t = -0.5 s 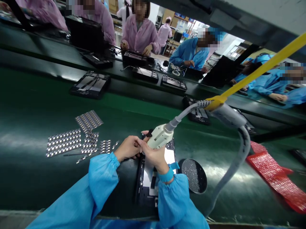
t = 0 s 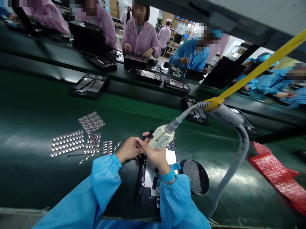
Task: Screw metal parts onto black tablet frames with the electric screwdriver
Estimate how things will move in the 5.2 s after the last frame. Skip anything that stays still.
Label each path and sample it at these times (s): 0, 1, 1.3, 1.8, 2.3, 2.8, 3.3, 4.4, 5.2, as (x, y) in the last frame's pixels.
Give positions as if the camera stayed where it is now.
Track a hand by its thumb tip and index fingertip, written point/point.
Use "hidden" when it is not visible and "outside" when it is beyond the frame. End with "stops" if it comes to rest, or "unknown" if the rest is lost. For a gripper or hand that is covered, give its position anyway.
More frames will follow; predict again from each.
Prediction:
white electric screwdriver: (161, 137) (226, 160) (222, 156) (221, 155) (217, 143) (164, 128) (162, 128) (160, 131) (194, 147)
black tablet frame: (153, 173) (153, 173) (153, 173) (153, 173) (153, 173) (153, 173) (153, 173) (153, 173) (141, 106)
left hand: (145, 150)/(145, 149) (118, 147)/(115, 147) (113, 149)/(111, 149) (120, 148)/(119, 147) (123, 149)/(128, 142) (126, 149)/(125, 144) (123, 143)/(123, 144) (133, 157)/(140, 160) (137, 120)/(136, 119)
right hand: (141, 141)/(145, 135) (201, 153)/(206, 149) (199, 150)/(204, 146) (198, 150)/(200, 147) (184, 141)/(189, 132) (145, 132)/(147, 126) (143, 132)/(145, 130) (141, 136)/(144, 131) (174, 153)/(176, 135)

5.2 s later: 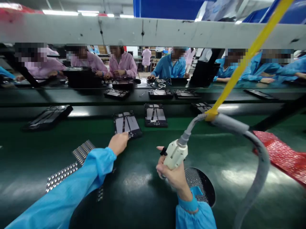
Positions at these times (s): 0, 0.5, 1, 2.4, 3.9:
white electric screwdriver: (175, 155) (168, 163) (176, 157) (205, 160) (150, 146)
black tablet frame: (127, 125) (95, 115) stops
black tablet frame: (155, 115) (155, 119) (154, 122) (154, 188) (154, 188)
right hand: (156, 165)/(159, 146) (161, 174)/(154, 166) (163, 161)/(168, 160) (186, 161)/(189, 154) (131, 153)/(134, 146)

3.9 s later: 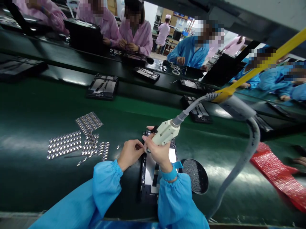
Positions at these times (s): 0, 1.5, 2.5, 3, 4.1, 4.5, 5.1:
white electric screwdriver: (165, 132) (171, 133) (165, 133) (164, 134) (162, 134) (161, 135) (232, 148)
left hand: (145, 147)/(144, 150) (145, 147)/(144, 148) (145, 150)/(145, 147) (144, 149)/(145, 146) (142, 148)/(144, 147) (143, 147)/(144, 147) (116, 141)/(117, 141)
right hand: (144, 136)/(147, 129) (151, 134)/(155, 127) (144, 135)/(148, 127) (143, 136)/(147, 128) (140, 137)/(144, 129) (139, 139)/(142, 133) (190, 146)/(197, 138)

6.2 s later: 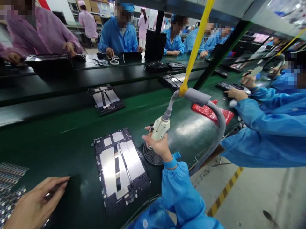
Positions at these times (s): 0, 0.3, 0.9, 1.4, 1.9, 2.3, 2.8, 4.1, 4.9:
white electric screwdriver: (160, 128) (160, 120) (90, 127) (89, 129) (89, 131) (91, 132) (92, 133) (74, 138) (91, 125)
tiny metal bracket: (70, 177) (86, 166) (94, 157) (93, 157) (94, 158) (91, 157) hidden hidden hidden
left hand: (64, 185)/(69, 181) (87, 170)/(89, 166) (93, 158)/(96, 156) (92, 161)/(99, 160) (93, 162)/(101, 157) (89, 162)/(98, 157) (79, 161)/(87, 160) (62, 133)/(59, 114) (123, 211)/(126, 193)
right hand: (143, 136)/(145, 129) (135, 129)/(140, 119) (67, 144)/(72, 132) (68, 147)/(70, 137) (71, 148)/(70, 138) (71, 148)/(74, 145) (72, 151)/(73, 144) (72, 155)/(80, 152) (56, 152)/(64, 123)

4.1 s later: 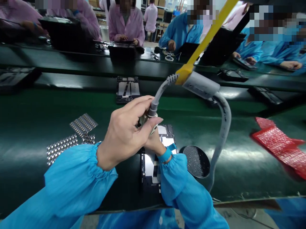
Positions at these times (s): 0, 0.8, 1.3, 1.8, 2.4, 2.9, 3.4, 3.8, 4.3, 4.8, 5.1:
white electric screwdriver: (150, 122) (167, 116) (182, 133) (168, 140) (178, 135) (190, 134) (239, 143) (225, 146) (219, 146) (211, 130) (173, 124)
black tablet frame: (154, 160) (152, 156) (149, 115) (126, 88) stops
black tablet frame: (128, 90) (128, 90) (128, 90) (121, 85) (115, 81) (115, 103) (154, 164) (157, 158) stops
left hand: (160, 117)/(163, 101) (160, 201)/(164, 187) (153, 141)/(158, 134) unknown
right hand: (134, 132)/(141, 133) (140, 128)/(148, 107) (168, 141)/(166, 136) (157, 147)/(160, 134) (169, 137)/(169, 136) (176, 134)/(175, 130) (208, 140)/(211, 139) (201, 142)/(203, 136) (197, 142)/(198, 136) (175, 131)/(178, 119) (145, 130)/(148, 117)

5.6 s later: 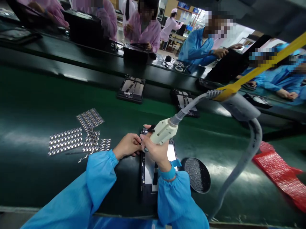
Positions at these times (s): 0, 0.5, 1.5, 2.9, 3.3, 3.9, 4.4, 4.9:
white electric screwdriver: (164, 131) (162, 132) (214, 145) (220, 155) (226, 156) (174, 130) (176, 130) (164, 127)
small strip of metal parts: (105, 144) (105, 144) (115, 147) hidden (121, 160) (129, 155) stops
left hand: (142, 147)/(143, 145) (141, 147)/(142, 145) (125, 170)/(126, 153) unknown
right hand: (141, 134)/(144, 127) (140, 135)/(143, 127) (176, 140)/(181, 131) (199, 149)/(201, 146) (203, 150)/(206, 144) (154, 131)/(157, 124) (151, 130)/(155, 123) (142, 129)/(147, 120)

